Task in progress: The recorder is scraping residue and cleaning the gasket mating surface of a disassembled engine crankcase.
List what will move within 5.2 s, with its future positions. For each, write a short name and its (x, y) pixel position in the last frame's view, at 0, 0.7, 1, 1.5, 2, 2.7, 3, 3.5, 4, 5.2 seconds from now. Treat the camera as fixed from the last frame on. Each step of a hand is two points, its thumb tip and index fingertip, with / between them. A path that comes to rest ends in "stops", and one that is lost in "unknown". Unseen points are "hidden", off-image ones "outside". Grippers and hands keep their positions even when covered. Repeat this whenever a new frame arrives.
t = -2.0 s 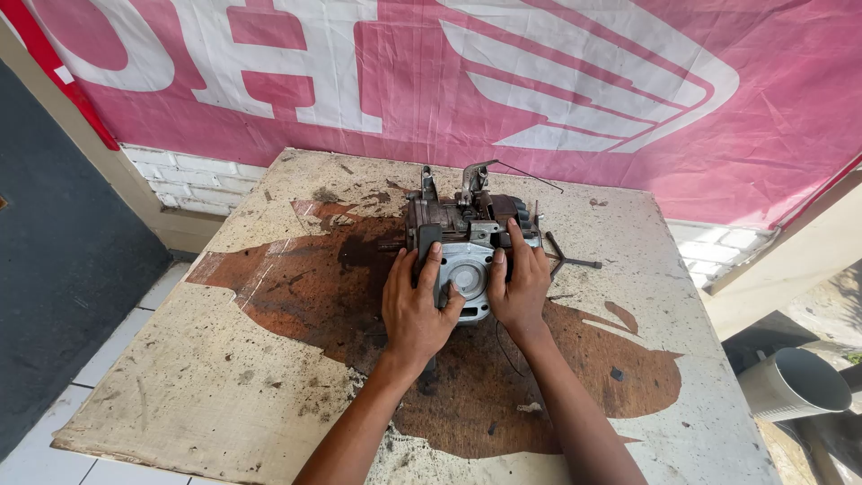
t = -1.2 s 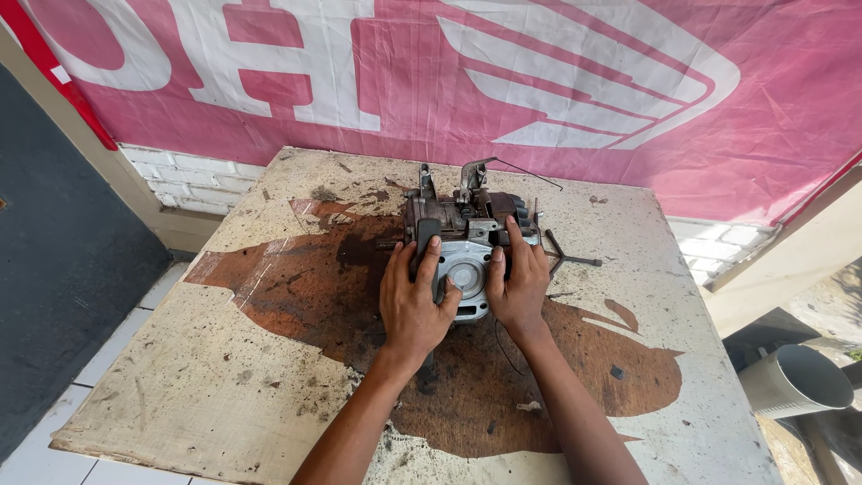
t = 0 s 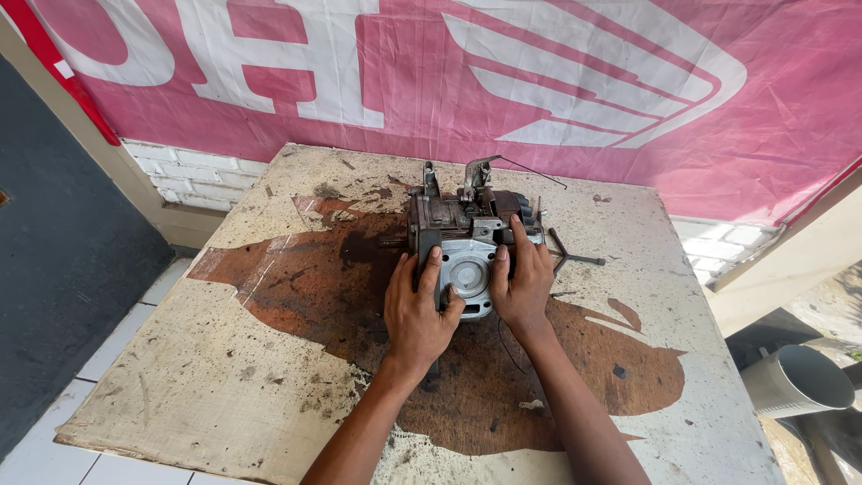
dark flat-handled wire brush: (428, 275) (431, 274) (427, 280) (394, 290) (466, 251) (494, 234) (534, 221) (511, 261) (518, 294) (521, 280)
metal engine crankcase: (471, 240) (475, 238) (475, 238) (477, 238) (471, 240) (472, 237) (484, 224) stops
left hand: (449, 288)/(437, 248) (453, 286)/(441, 247) (443, 281)/(436, 247) (387, 284)/(379, 249) (406, 266)/(420, 237) (452, 282)/(456, 249) (496, 291)/(494, 247) (491, 298)/(490, 233) (499, 308)/(496, 224) (493, 301)/(494, 227)
right hand: (503, 248)/(512, 215) (505, 246)/(515, 214) (506, 246)/(515, 213) (414, 327)/(405, 277) (457, 284)/(473, 242) (474, 282)/(521, 200) (511, 273)/(549, 194) (519, 286)/(523, 232) (518, 297)/(526, 220) (515, 284)/(523, 205)

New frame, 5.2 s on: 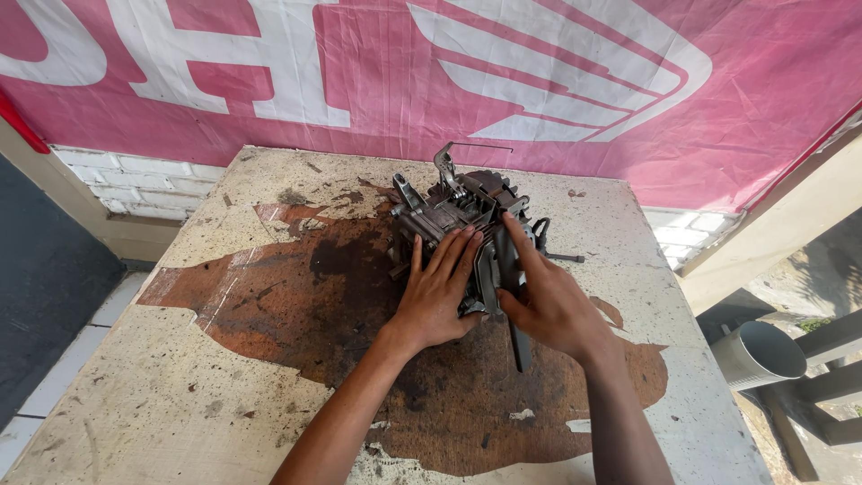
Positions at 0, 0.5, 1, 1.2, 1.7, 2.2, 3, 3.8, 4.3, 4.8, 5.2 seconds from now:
dark flat-handled wire brush: (510, 294) (571, 245) (499, 225) (478, 225) (494, 264) (499, 264) (501, 247) (499, 241) (498, 231) (501, 243) (502, 263)
right hand: (504, 298)/(509, 214) (560, 267)/(570, 247) (504, 278)/(489, 263) (494, 288)/(513, 228) (495, 315)/(505, 291) (495, 309)/(505, 282) (492, 294)/(505, 265) (492, 290)/(505, 261) (488, 283)/(501, 255) (492, 293)/(507, 265) (496, 311)/(509, 283)

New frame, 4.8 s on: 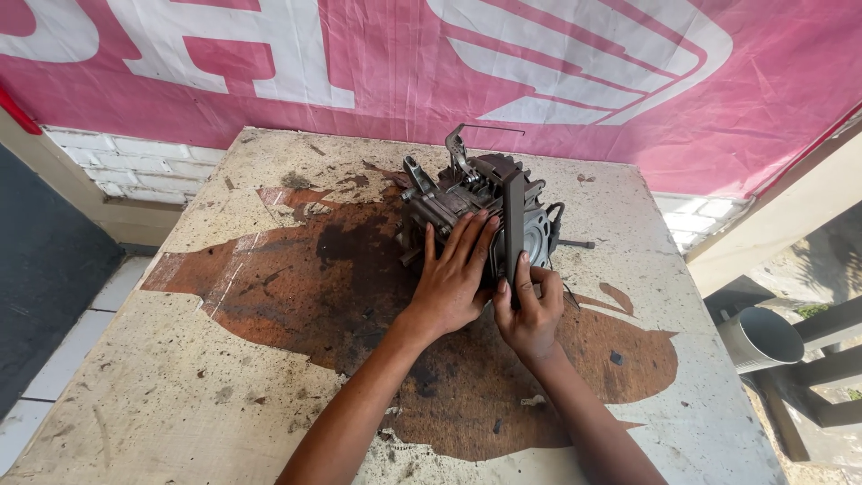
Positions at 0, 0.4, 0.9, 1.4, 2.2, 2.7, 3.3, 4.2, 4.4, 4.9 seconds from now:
dark flat-handled wire brush: (515, 229) (514, 250) (509, 194) (513, 234) (514, 207) (514, 240) (516, 241) (510, 220) (514, 195) (515, 223)
left hand: (481, 291)/(494, 219) (486, 291)/(494, 221) (482, 295)/(495, 222) (482, 292)/(495, 218) (480, 295)/(495, 221) (481, 291)/(494, 220) (480, 293)/(494, 221) (485, 278)/(496, 227) (490, 283)/(502, 220) (517, 271)/(499, 217)
right hand: (504, 280)/(521, 252) (507, 299)/(522, 271) (502, 250)/(518, 217) (506, 280)/(522, 251) (500, 257)/(519, 225) (504, 283)/(521, 255) (507, 286)/(522, 255) (491, 261)/(518, 241) (507, 240)/(530, 198) (482, 272)/(522, 221)

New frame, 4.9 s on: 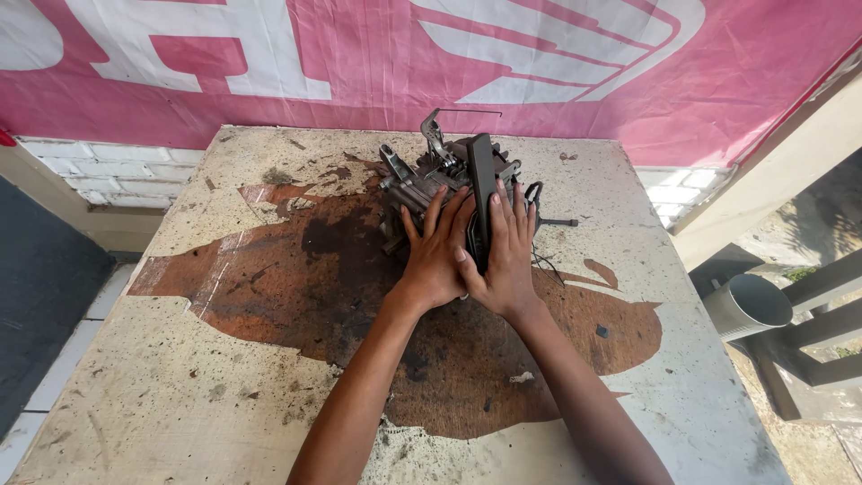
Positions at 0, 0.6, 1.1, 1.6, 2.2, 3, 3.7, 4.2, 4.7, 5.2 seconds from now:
dark flat-handled wire brush: (483, 195) (483, 199) (483, 217) (484, 242) (490, 237) (497, 217) (488, 214) (486, 213) (491, 225) (493, 219)
left hand: (489, 244)/(469, 192) (478, 251)/(466, 191) (460, 267)/(470, 189) (452, 266)/(471, 186) (455, 268)/(471, 186) (455, 268)/(471, 188) (461, 261)/(470, 188) (453, 265)/(467, 187) stops
right hand: (455, 247)/(490, 193) (454, 255)/(490, 201) (464, 258)/(488, 217) (471, 271)/(490, 242) (471, 265)/(494, 235) (475, 254)/(503, 220) (459, 251)/(493, 214) (480, 248)/(490, 212) (493, 262)/(492, 238) (489, 259)/(495, 231)

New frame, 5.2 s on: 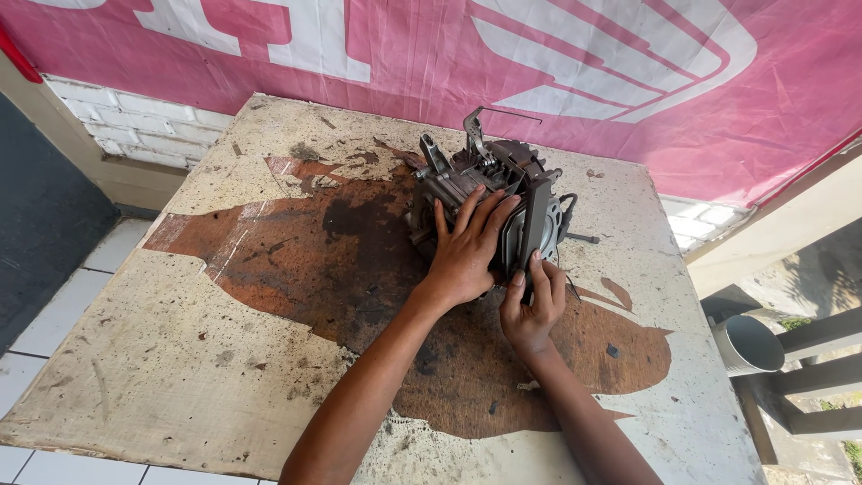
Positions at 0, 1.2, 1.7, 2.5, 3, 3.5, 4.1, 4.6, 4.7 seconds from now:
dark flat-handled wire brush: (535, 232) (524, 242) (514, 232) (523, 246) (526, 247) (525, 238) (525, 234) (525, 220) (528, 238)
left hand: (483, 274)/(513, 198) (487, 273)/(513, 200) (498, 259)/(510, 208) (495, 274)/(511, 204) (496, 273)/(512, 201) (493, 272)/(510, 204) (497, 272)/(510, 205) (501, 260)/(510, 206) (499, 265)/(511, 203)
right hand: (524, 270)/(535, 244) (508, 276)/(530, 252) (498, 262)/(519, 239) (513, 277)/(530, 254) (513, 278)/(530, 255) (511, 270)/(531, 246) (510, 268)/(530, 244) (509, 254)/(528, 230) (509, 268)/(529, 245)

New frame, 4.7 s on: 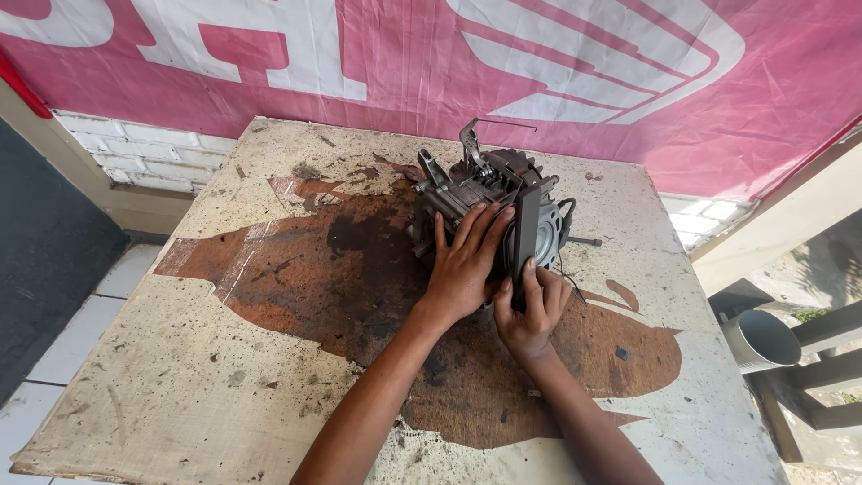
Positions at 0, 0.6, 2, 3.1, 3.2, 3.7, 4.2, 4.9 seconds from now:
dark flat-handled wire brush: (527, 242) (524, 230) (530, 255) (524, 243) (526, 253) (525, 243) (528, 221) (530, 251)

